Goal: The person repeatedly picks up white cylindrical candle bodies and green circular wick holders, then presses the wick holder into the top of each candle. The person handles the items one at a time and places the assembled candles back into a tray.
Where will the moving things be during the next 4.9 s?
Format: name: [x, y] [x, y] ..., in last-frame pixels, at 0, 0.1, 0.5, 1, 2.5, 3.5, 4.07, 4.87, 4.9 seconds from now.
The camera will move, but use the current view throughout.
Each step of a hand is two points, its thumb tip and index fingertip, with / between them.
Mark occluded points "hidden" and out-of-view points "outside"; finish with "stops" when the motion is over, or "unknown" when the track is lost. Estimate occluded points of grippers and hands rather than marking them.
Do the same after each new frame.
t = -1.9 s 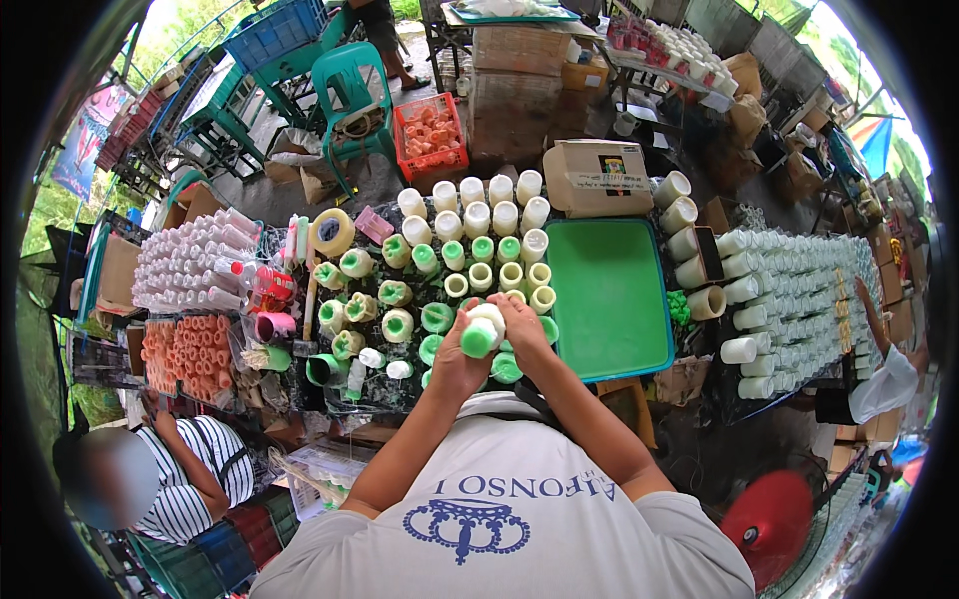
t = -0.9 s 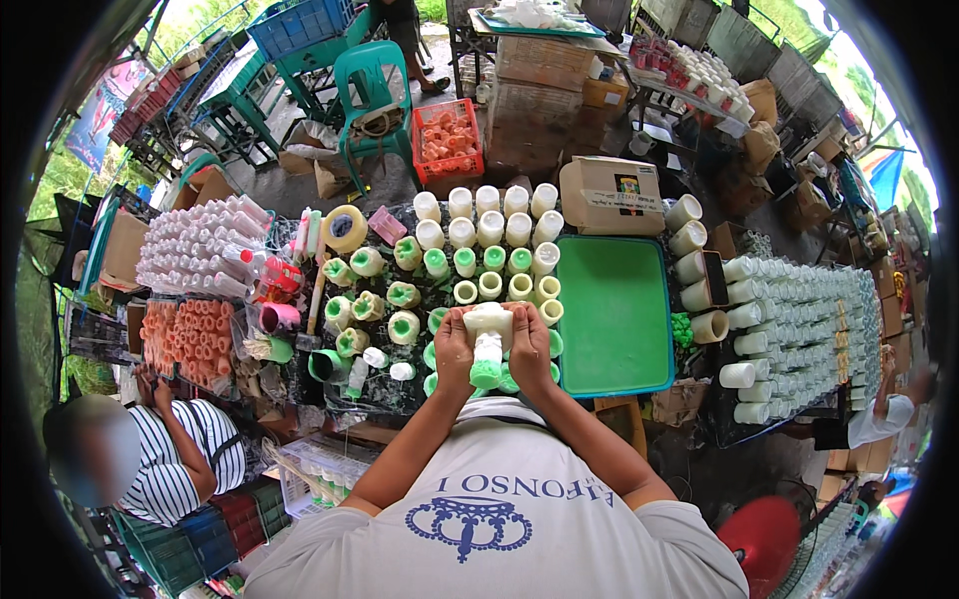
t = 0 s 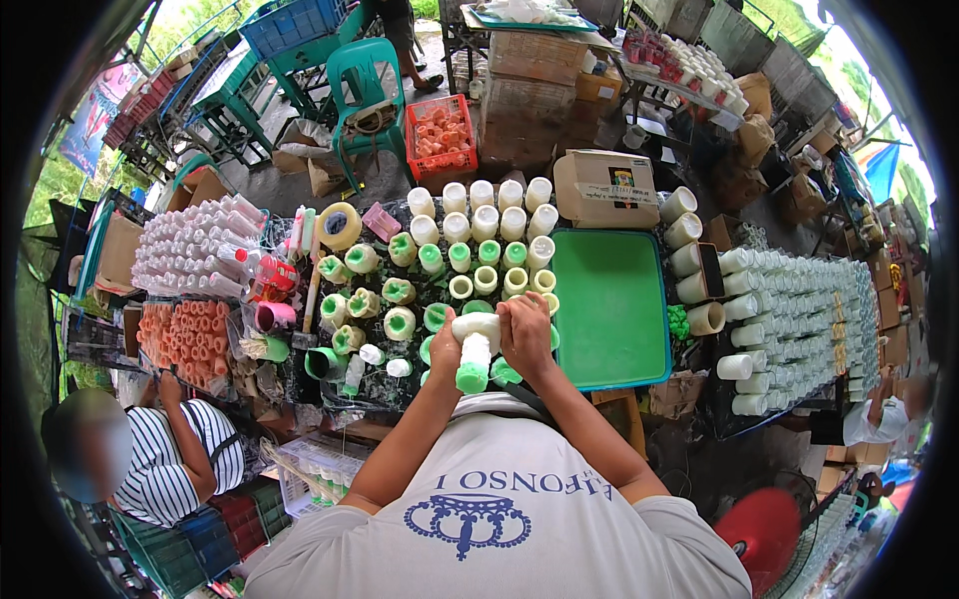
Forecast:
cream flexible candle mold: [477, 326] [477, 328] [479, 330] [473, 334] [461, 322] [462, 325] [461, 328] [436, 335] [442, 335]
white sculpted candle with green base: [474, 362] [477, 365] [476, 367] [474, 372] [485, 357] [487, 362] [490, 364] [510, 334] [518, 325]
left hand: [447, 305]/[471, 314] [446, 307]/[472, 315] [453, 312]/[481, 319] [442, 313]/[472, 321] [426, 296]/[451, 316] [426, 299]/[450, 318] [425, 299]/[451, 320] [410, 319]/[439, 318] [411, 320]/[439, 319]
right hand: [501, 304]/[502, 315] [501, 304]/[502, 315] [497, 303]/[501, 317] [490, 306]/[495, 325] [469, 351]/[474, 346] [471, 350]/[473, 348] [473, 349]/[473, 351] [508, 310]/[503, 309] [511, 306]/[507, 304]

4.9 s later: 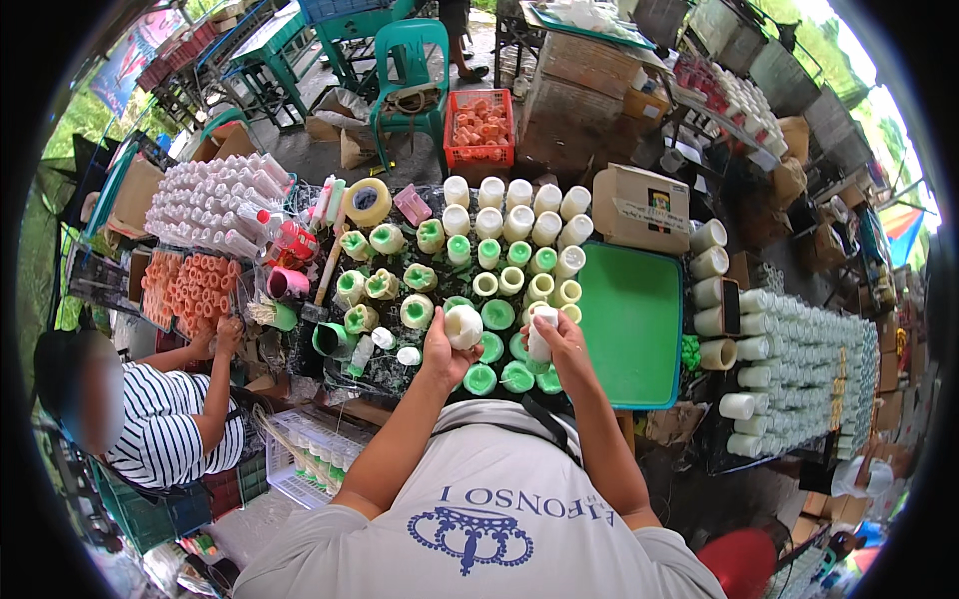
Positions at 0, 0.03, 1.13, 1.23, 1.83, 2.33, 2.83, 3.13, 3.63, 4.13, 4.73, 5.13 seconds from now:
cream flexible candle mold: [463, 325] [469, 326] [482, 336] [484, 339] [492, 338] [493, 345] [488, 349] [487, 352] [488, 352] [487, 346] [471, 326] [459, 278]
white sculpted candle with green base: [541, 337] [551, 329] [516, 340] [518, 343] [519, 347] [524, 347] [522, 352] [524, 355] [530, 366] [519, 360] [514, 357] [552, 342]
left hand: [438, 305]/[468, 308] [439, 306]/[468, 309] [474, 332]/[485, 320] [479, 335]/[488, 323] [490, 344]/[488, 328] [496, 354]/[495, 335] [490, 358]/[479, 341] [487, 358]/[475, 346] [488, 356]/[480, 349] [477, 346]/[466, 346] [473, 331]/[455, 319] [449, 275]/[454, 271]
right hand: [543, 313]/[537, 311] [547, 309]/[542, 307] [489, 342]/[500, 328] [490, 346]/[500, 331] [485, 352]/[504, 333] [495, 351]/[504, 334] [494, 358]/[501, 348] [497, 364]/[505, 355] [506, 366]/[506, 350] [490, 370]/[499, 352] [487, 367]/[494, 352] [530, 331]/[536, 317]

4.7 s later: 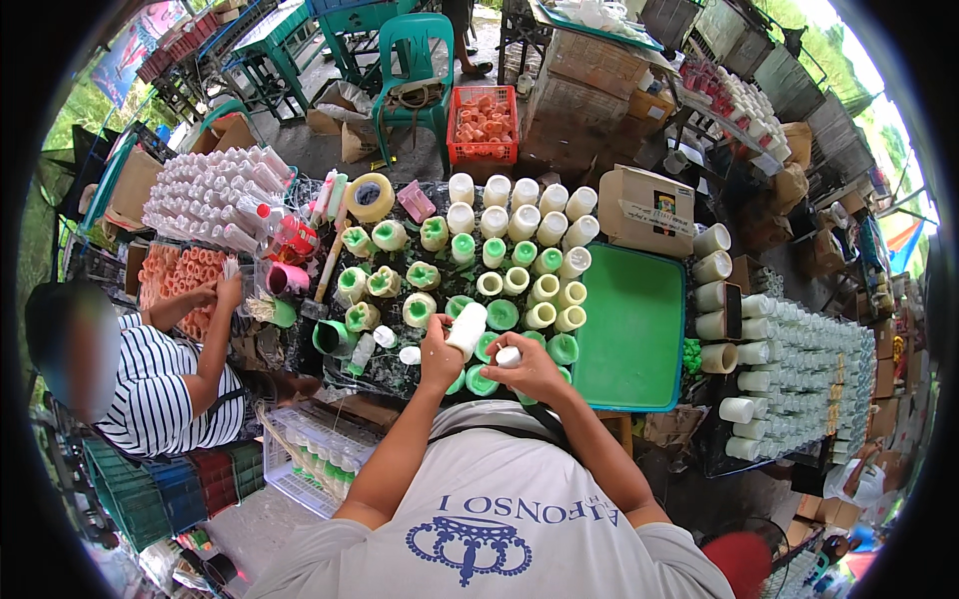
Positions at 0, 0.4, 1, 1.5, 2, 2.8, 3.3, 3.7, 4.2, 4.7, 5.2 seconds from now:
cream flexible candle mold: [466, 329] [454, 281] stops
white sculpted candle with green base: [511, 362] [551, 348] [588, 351] [553, 335] [494, 382] [455, 430] [364, 403] [375, 380] stops
left hand: [468, 334]/[450, 323] [444, 277]/[449, 273] [444, 277]/[440, 272] [561, 355]/[541, 311] [468, 359]/[500, 350] [439, 401]/[459, 393] [385, 386]/[377, 384] [398, 375]/[382, 365] [394, 371]/[370, 359] [388, 377]/[364, 365] [397, 380]/[352, 371]
right hand: [483, 372]/[491, 357] [528, 336]/[534, 322] [587, 332]/[584, 325] [548, 317]/[535, 311] [514, 342]/[501, 341] [469, 393]/[457, 388] [496, 368]/[488, 364] [478, 386]/[476, 379] [479, 387]/[480, 379] [497, 375]/[499, 367] [500, 360]/[501, 353]

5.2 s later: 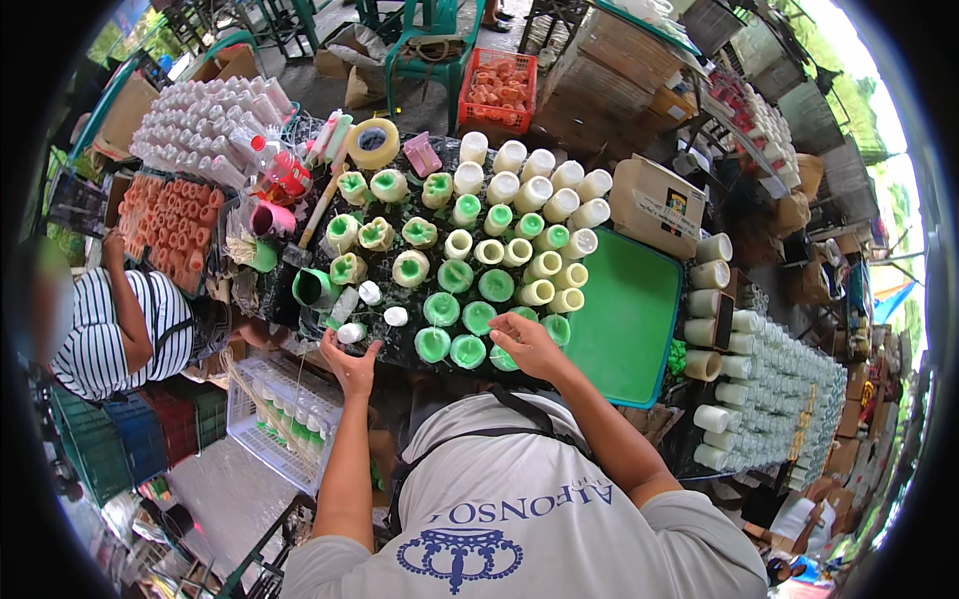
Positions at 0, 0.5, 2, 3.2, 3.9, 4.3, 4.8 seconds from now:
cream mold filled with green-topped wax: [554, 238] [554, 236] [516, 266] [477, 300] [439, 305] [429, 298] [433, 294]
left hand: [376, 341]/[330, 327] [416, 353]/[396, 341] [485, 248]/[521, 256] [466, 274]/[483, 274] [424, 280]/[447, 282] [405, 278]/[430, 276] [406, 276]/[425, 273]
right hand: [492, 335]/[493, 327] [549, 242]/[565, 227] [512, 291]/[548, 210] [485, 282]/[501, 292] [450, 274]/[452, 294] [438, 279]/[448, 302] [460, 277]/[458, 305]

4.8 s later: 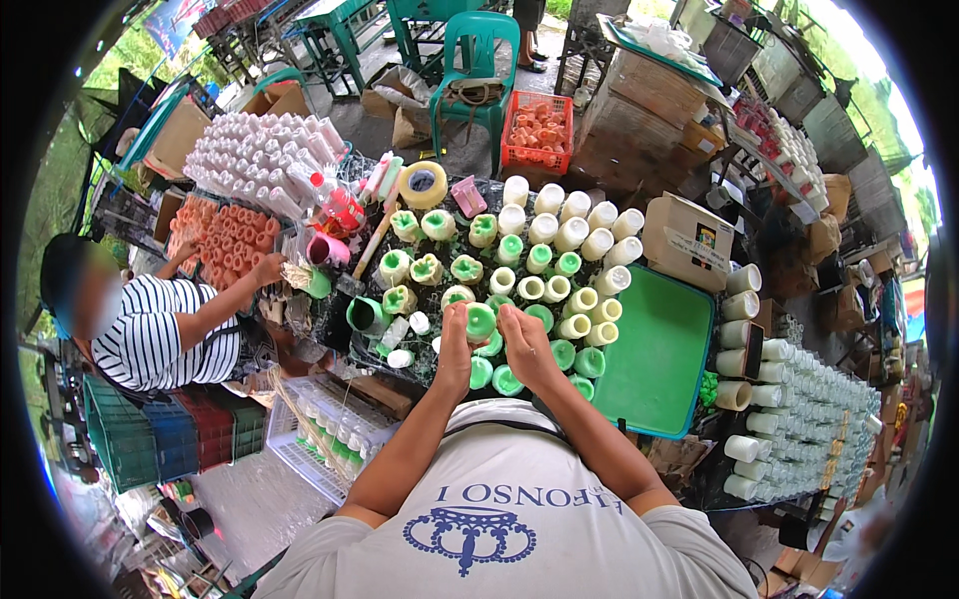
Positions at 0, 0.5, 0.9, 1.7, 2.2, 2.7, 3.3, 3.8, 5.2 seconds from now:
cream mold filled with green-topped wax: [479, 322] [490, 323] [488, 321] [488, 326] [491, 318] [504, 317] [505, 318] [501, 322] [500, 327]
left hand: [455, 306]/[472, 304] [474, 309]/[475, 305] [464, 304]/[481, 303] [472, 308]/[481, 310] [470, 303]/[484, 307] [486, 305]/[490, 300] [486, 309]/[494, 302] [478, 304]/[500, 305] [469, 299]/[519, 311]
right hand: [504, 307]/[501, 333] [501, 314]/[513, 328] [507, 308]/[508, 327] [496, 315]/[508, 327] [526, 302]/[532, 319] [514, 311]/[528, 333] [517, 313]/[534, 327] [536, 299]/[532, 324] [518, 314]/[524, 322]

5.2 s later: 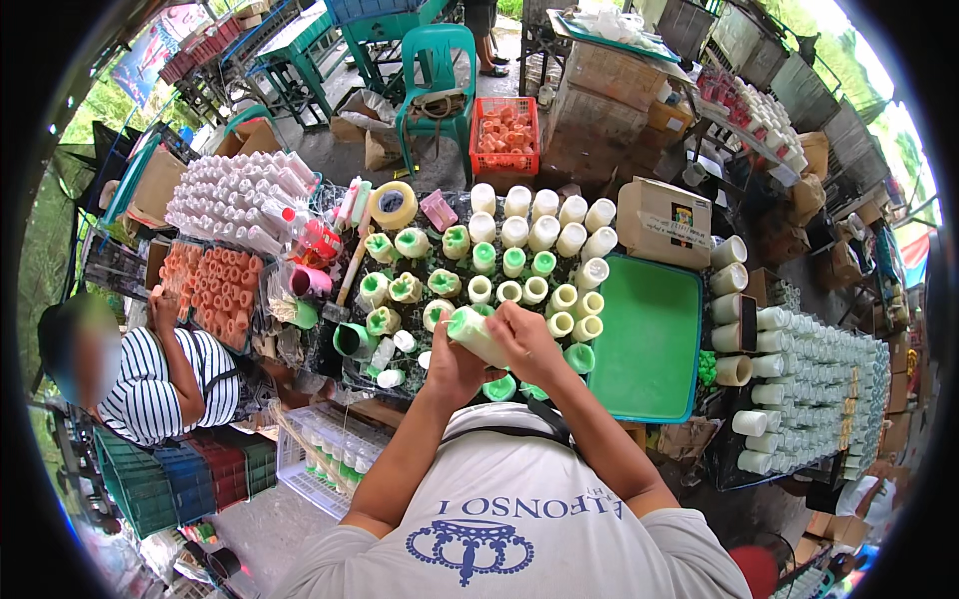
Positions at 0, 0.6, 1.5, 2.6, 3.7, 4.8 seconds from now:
left hand: [443, 312]/[495, 318] [419, 315]/[482, 327] [467, 313]/[467, 314] [451, 311]/[470, 315] [451, 302]/[454, 300] [437, 307]/[472, 305]
right hand: [491, 321]/[500, 328] [474, 342]/[495, 339] [476, 326]/[483, 326] [473, 345]/[485, 340] [486, 342]/[494, 337] [476, 349]/[498, 346]

